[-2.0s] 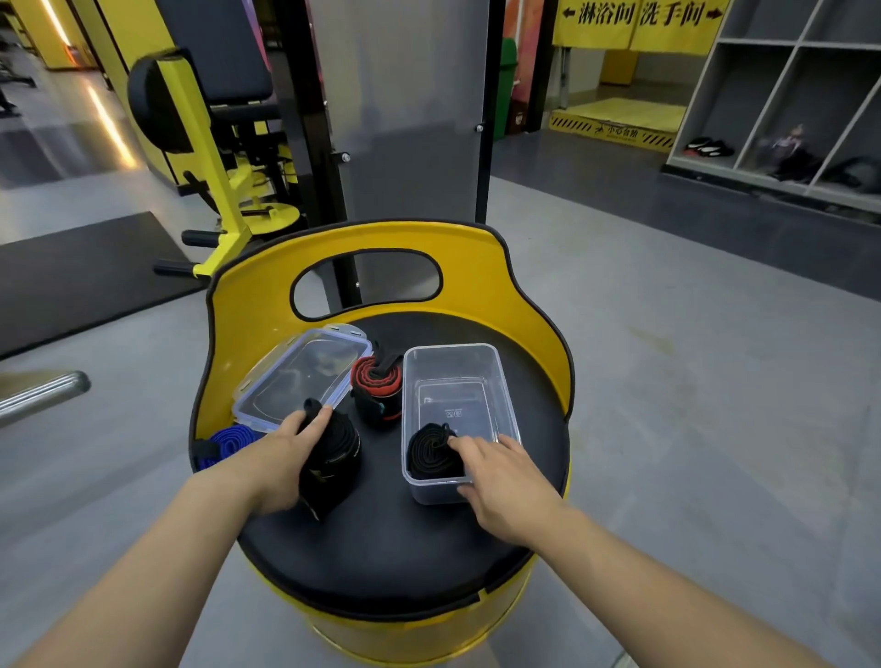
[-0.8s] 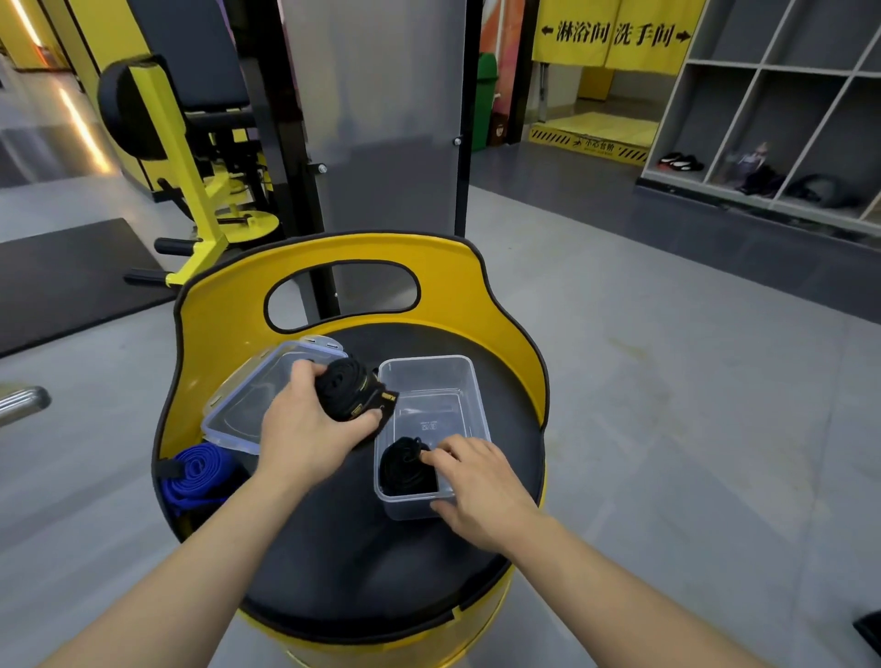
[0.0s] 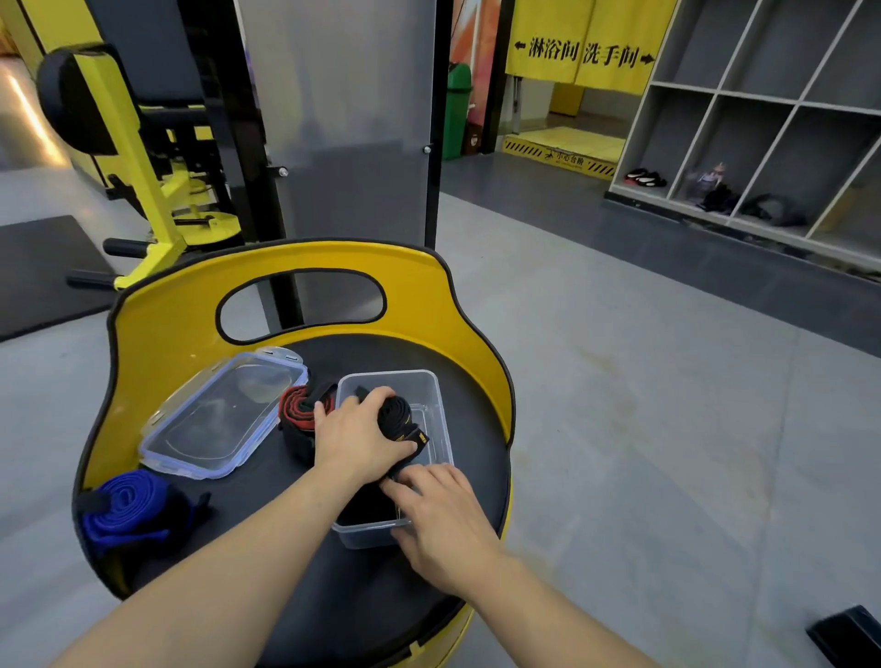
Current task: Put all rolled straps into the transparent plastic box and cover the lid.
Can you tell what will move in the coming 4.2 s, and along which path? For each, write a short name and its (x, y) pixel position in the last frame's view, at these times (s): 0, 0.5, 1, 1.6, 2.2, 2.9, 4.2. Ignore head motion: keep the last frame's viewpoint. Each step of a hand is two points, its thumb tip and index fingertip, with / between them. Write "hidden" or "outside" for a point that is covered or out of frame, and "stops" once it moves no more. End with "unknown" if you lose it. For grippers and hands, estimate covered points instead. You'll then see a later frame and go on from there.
rolled black strap with yellow label: (396, 421) (391, 422) (390, 425) (379, 429) (363, 434) stops
left hand: (418, 439)/(393, 394) (419, 441)/(388, 392) (419, 446)/(384, 384) (382, 504)/(369, 475) (364, 516)/(378, 480) (349, 507)/(378, 479) (360, 499)/(355, 450)
right hand: (396, 526)/(382, 481) (427, 453)/(415, 416) (410, 453)/(393, 409) (390, 457)/(394, 417) (393, 465)/(377, 430) (386, 455)/(371, 417) (379, 458)/(372, 419)

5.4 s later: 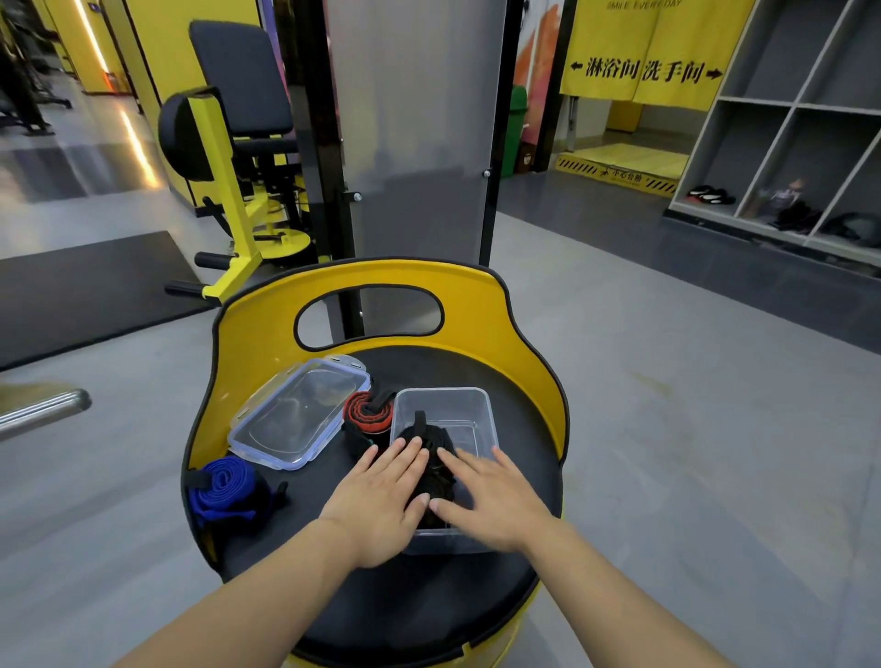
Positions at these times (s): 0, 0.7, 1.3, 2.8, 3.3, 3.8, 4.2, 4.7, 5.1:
rolled blue strap: (227, 492) (227, 492) (243, 493) (460, 396) (453, 407) (454, 414) (454, 421) (445, 405) (438, 402)
left hand: (425, 492)/(425, 441) (398, 474)/(405, 437) (242, 528)/(248, 443) (477, 413)/(467, 374) (459, 422)/(466, 387) (470, 425)/(474, 393) (452, 422)/(453, 403) (461, 421)/(421, 391) (441, 422)/(429, 393)

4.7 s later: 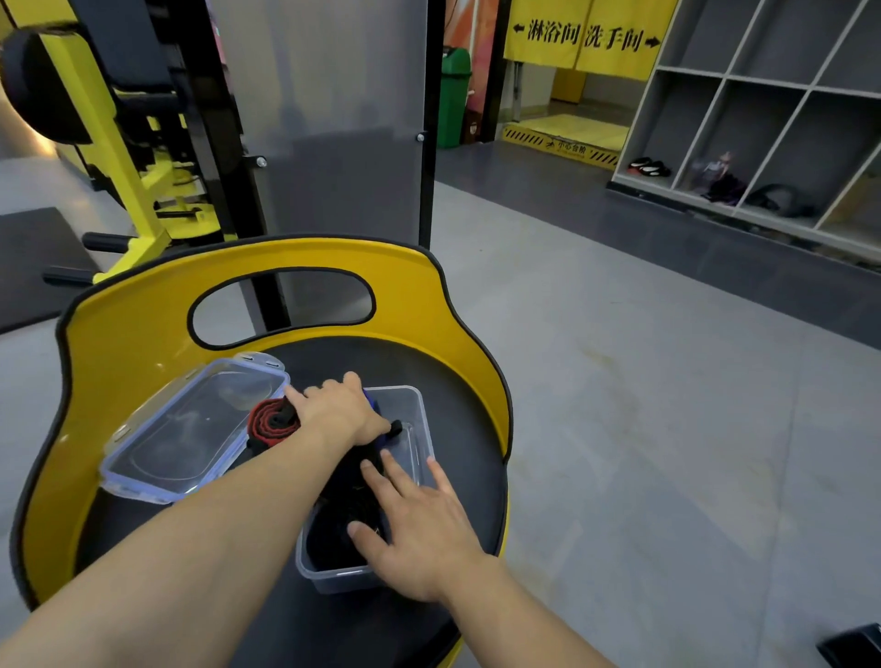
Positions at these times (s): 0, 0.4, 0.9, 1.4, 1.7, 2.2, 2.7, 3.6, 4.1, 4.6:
rolled blue strap: (373, 408) (365, 406) (353, 403) (341, 400) (341, 414) stops
left hand: (393, 425)/(347, 392) (371, 427)/(357, 393) (371, 426)/(358, 394) (379, 437)/(372, 399) (371, 444)/(365, 400) (360, 459)/(352, 411) (366, 458)/(356, 414) (379, 492)/(373, 433) (303, 444)/(317, 410) (300, 460)/(284, 384)
right hand: (352, 518)/(365, 454) (353, 516)/(366, 454) (355, 514)/(368, 454) (352, 520)/(364, 457) (350, 518)/(362, 460) (349, 522)/(379, 444) (366, 499)/(377, 450) (395, 517)/(370, 455) (368, 470)/(347, 441) (337, 454)/(320, 436)

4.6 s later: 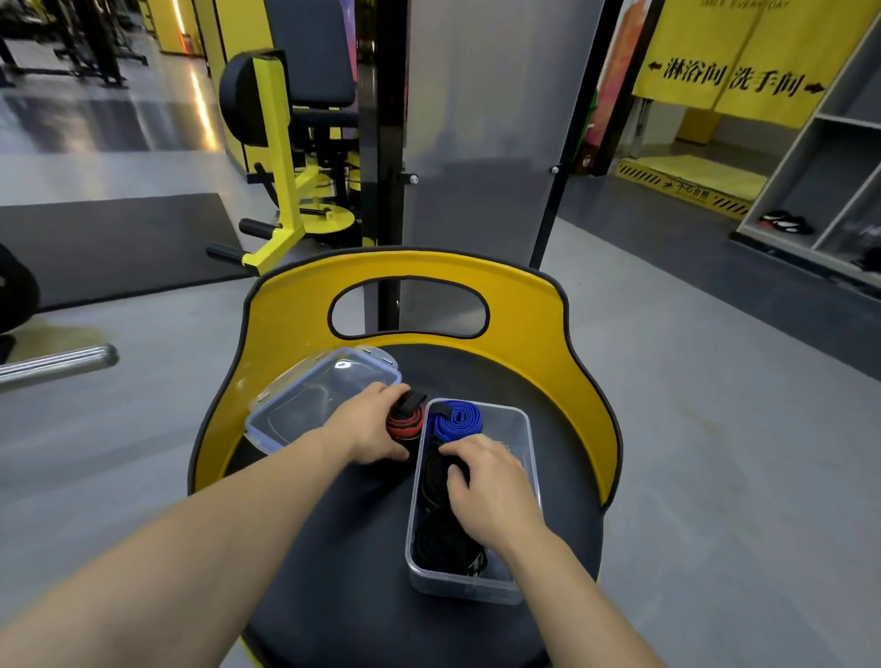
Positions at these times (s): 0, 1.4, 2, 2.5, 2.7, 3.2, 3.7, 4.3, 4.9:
rolled red and black strap: (405, 420) (529, 443) (510, 462) (542, 453) (516, 467) (515, 520) (492, 505) (483, 515) hidden
left hand: (410, 457)/(404, 383) (496, 418)/(494, 400) (490, 475)/(505, 418) (489, 508)/(478, 462) (492, 501)/(496, 457) (472, 491)/(488, 456) (469, 492)/(487, 456) (464, 500)/(486, 456) (467, 493)/(477, 456)
right hand: (455, 460)/(439, 439) (537, 450)/(529, 419) (509, 474)/(526, 414) (544, 428)/(559, 433) (518, 444)/(532, 444) (505, 493)/(527, 479) (477, 511)/(500, 476) (477, 522)/(490, 465) (486, 544)/(488, 485)

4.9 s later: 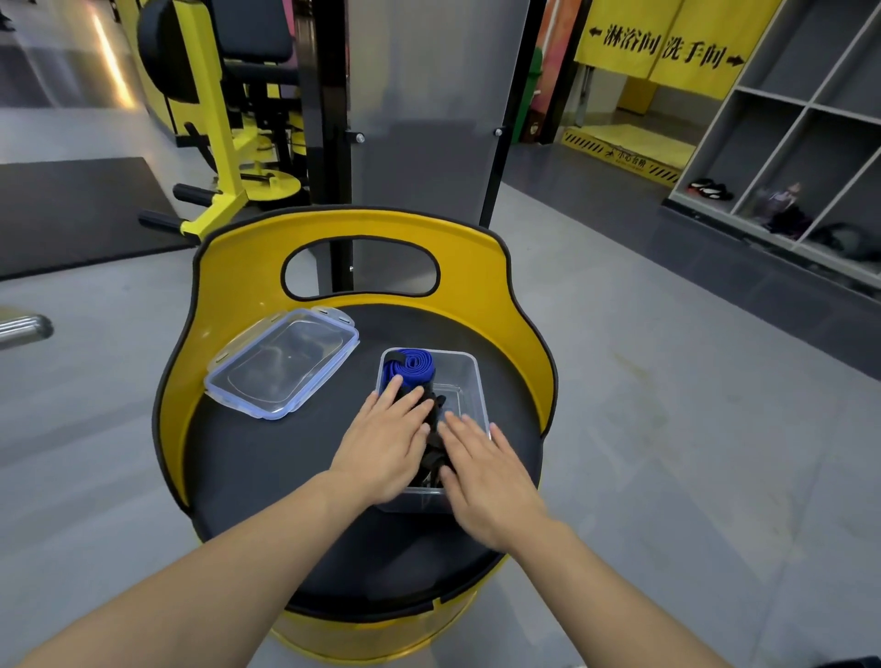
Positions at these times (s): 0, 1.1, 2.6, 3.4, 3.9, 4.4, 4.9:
transparent plastic box: (431, 428) (431, 428) (410, 409) (403, 409) (395, 420) (397, 428) (397, 428)
left hand: (423, 421)/(431, 392) (436, 418)/(425, 380) (413, 400)/(369, 400) (407, 394)/(397, 360) (366, 431)/(320, 395) (272, 399)/(251, 390) (260, 403)/(248, 408)
right hand: (441, 459)/(441, 413) (432, 461)/(445, 411) (473, 416)/(482, 386) (426, 407)/(445, 375) (434, 442)/(445, 397) (406, 418)/(405, 389) (399, 401)/(396, 378)

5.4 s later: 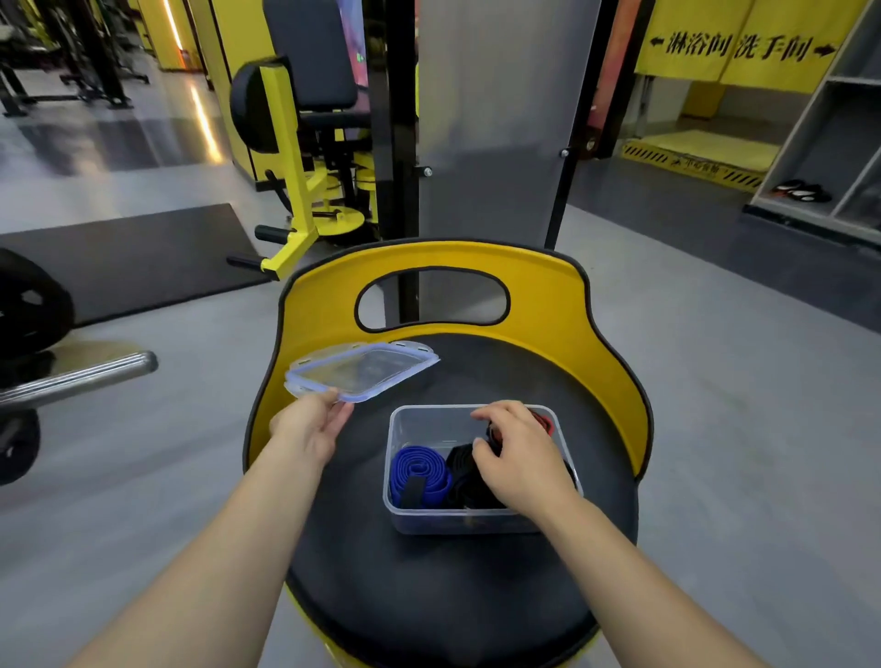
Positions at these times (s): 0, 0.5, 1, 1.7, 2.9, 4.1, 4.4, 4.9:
clear lid with blue rim: (362, 369) (480, 343) (496, 359) (485, 414) (475, 450) stops
left hand: (337, 394)/(331, 392) (410, 378)/(424, 365) (403, 382)/(403, 381) (400, 414)/(401, 402) (392, 453)/(387, 449) (402, 471)/(384, 470) (402, 468)/(390, 473) (402, 430)/(397, 442)
right hand: (479, 437)/(471, 413) (530, 341)/(483, 360) (513, 366)/(490, 365) (586, 418)/(574, 417) (569, 451)/(581, 431) (563, 460)/(577, 451) (565, 459)/(573, 455) (559, 450)/(569, 440)

